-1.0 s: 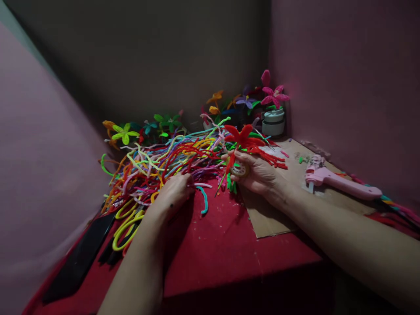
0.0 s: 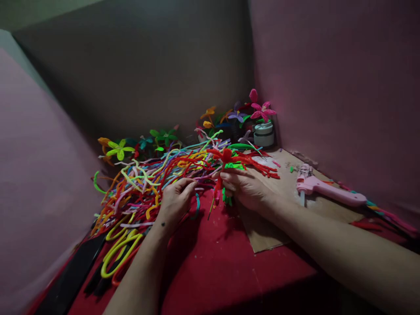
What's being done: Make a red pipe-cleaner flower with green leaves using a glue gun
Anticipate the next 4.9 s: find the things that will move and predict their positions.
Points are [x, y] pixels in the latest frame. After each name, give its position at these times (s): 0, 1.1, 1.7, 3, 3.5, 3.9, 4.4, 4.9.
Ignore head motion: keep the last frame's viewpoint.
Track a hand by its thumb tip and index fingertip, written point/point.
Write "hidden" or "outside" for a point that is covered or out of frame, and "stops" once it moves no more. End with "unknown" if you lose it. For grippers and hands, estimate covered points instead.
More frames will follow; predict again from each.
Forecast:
red pipe-cleaner flower: hidden [227, 161] [226, 162] [220, 166] [218, 168] [223, 166] [221, 167] [217, 165]
left hand: [197, 183]/[198, 186] [219, 192]/[219, 195] [226, 193]/[221, 185] [219, 183]/[218, 186] [212, 188]/[216, 194] [218, 190]/[221, 189] [211, 189]/[215, 187] [214, 184]/[216, 192]

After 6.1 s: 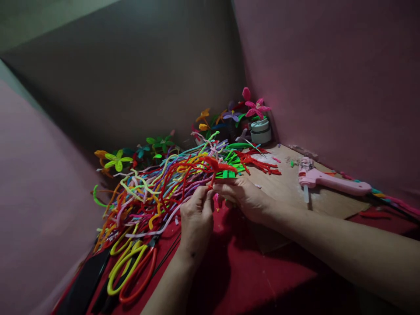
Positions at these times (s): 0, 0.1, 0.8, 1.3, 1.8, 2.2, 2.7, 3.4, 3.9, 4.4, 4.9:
red pipe-cleaner flower: [216, 168] [215, 168] [217, 167] [212, 175] [211, 181] [213, 180] [212, 182] [203, 201] [212, 182] [225, 164] [226, 169]
left hand: [212, 193]/[217, 196] [214, 193]/[217, 198] [214, 190]/[219, 200] [212, 194]/[216, 200] [213, 194]/[217, 204] [214, 193]/[217, 204] [216, 194]/[219, 208] [172, 183]/[176, 214] [186, 177]/[196, 187] [221, 194]/[222, 187] [217, 193]/[222, 199]
right hand: [216, 188]/[210, 189] [216, 187]/[211, 188] [218, 188]/[213, 185] [214, 191]/[211, 188] [215, 192]/[221, 210] [216, 192]/[216, 200] [215, 194]/[212, 203] [211, 204]/[204, 211] [211, 197]/[210, 203] [217, 178]/[219, 181] [217, 182]/[216, 183]

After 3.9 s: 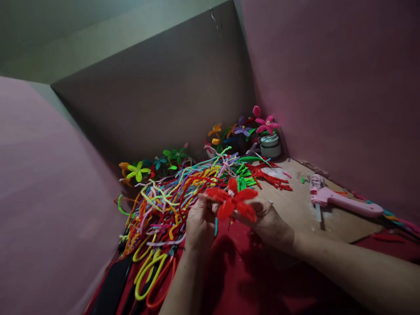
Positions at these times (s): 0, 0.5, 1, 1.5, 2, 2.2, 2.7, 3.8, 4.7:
red pipe-cleaner flower: [232, 200] [241, 181] [242, 186] [234, 182] [234, 184] stops
left hand: [209, 194]/[216, 203] [237, 209]/[237, 202] [234, 208]/[238, 213] [234, 204]/[236, 210] [233, 209]/[236, 215] [233, 210]/[237, 217] [233, 212]/[237, 209] [230, 208]/[234, 216] [237, 213]/[239, 211]
right hand: [232, 215]/[231, 220] [236, 197]/[237, 198] [235, 200]/[234, 200] [235, 200]/[231, 200] [238, 206]/[234, 202] [237, 207]/[233, 203] [233, 206]/[233, 202] [233, 206]/[228, 205] [235, 203]/[236, 201]

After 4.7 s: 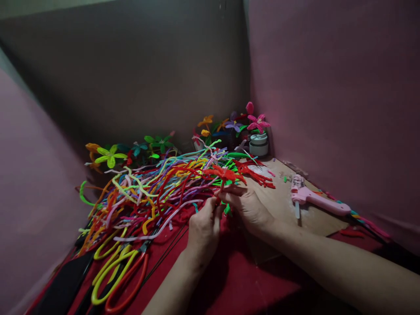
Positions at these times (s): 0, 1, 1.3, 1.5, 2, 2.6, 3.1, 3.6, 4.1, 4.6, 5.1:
red pipe-cleaner flower: [224, 177] [221, 182] [224, 176] [226, 176] [224, 176] [222, 176] [222, 176] [222, 180] [216, 198] stops
left hand: [222, 208]/[223, 206] [219, 207]/[222, 213] [222, 203]/[223, 206] [222, 202]/[223, 209] [223, 200]/[221, 210] [220, 199]/[219, 204] [218, 203]/[222, 209] [210, 196]/[221, 209] [206, 202]/[204, 195] [208, 204]/[204, 218] [210, 208]/[205, 224]
right hand: [221, 196]/[222, 195] [218, 202]/[217, 198] [221, 196]/[223, 194] [221, 194]/[220, 194] [222, 194]/[219, 196] [219, 196]/[218, 199] [221, 199]/[216, 199] [220, 200]/[217, 204] [225, 204]/[219, 214] [225, 204]/[219, 210] [224, 207]/[217, 214]

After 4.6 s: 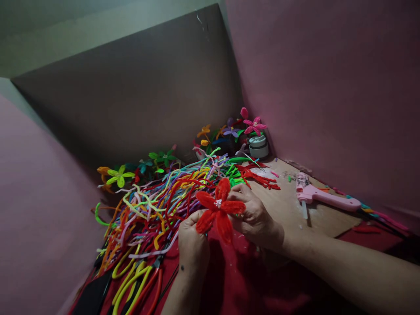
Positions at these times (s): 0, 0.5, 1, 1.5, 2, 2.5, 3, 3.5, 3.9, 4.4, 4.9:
red pipe-cleaner flower: [219, 209] [219, 211] [228, 180] [225, 186] [230, 188] [221, 188] [221, 186] [224, 186] [223, 187] [226, 189] [222, 187]
left hand: [213, 214]/[210, 228] [216, 218]/[212, 234] [214, 222]/[209, 233] [230, 214]/[223, 202] [224, 215]/[227, 208] [219, 211]/[222, 216] [220, 210]/[222, 218] [222, 209]/[227, 220] [224, 214]/[224, 206] [225, 217]/[225, 211] [225, 212]/[226, 220]
right hand: [228, 212]/[223, 219] [228, 216]/[221, 224] [228, 197]/[228, 198] [224, 206]/[224, 203] [223, 206]/[223, 209] [218, 213]/[218, 213] [224, 211]/[218, 206] [224, 208]/[221, 205] [223, 208]/[222, 204] [222, 210]/[224, 207] [223, 211]/[223, 214]

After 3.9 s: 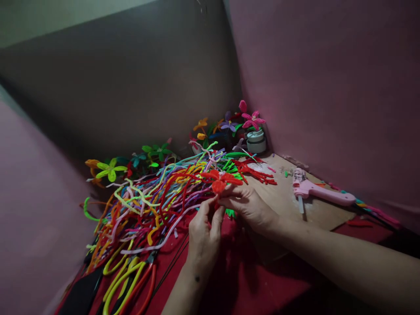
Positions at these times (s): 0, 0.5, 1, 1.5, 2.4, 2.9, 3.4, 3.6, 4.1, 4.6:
red pipe-cleaner flower: [220, 181] [223, 183] [219, 181] [222, 182] [220, 183] [219, 180] [219, 189] stops
left hand: [221, 208]/[221, 200] [221, 212]/[221, 206] [222, 207]/[222, 215] [218, 209]/[224, 208] [217, 211]/[223, 219] [217, 203]/[224, 211] [221, 207]/[227, 210] [222, 208]/[225, 206] [222, 210]/[223, 200] [222, 210]/[225, 199]
right hand: [220, 203]/[219, 199] [218, 205]/[221, 202] [220, 206]/[220, 208] [220, 211]/[220, 212] [221, 208]/[213, 204] [219, 203]/[216, 201] [218, 207]/[225, 220] [221, 205]/[222, 208] [223, 201]/[223, 193] [222, 202]/[224, 194]

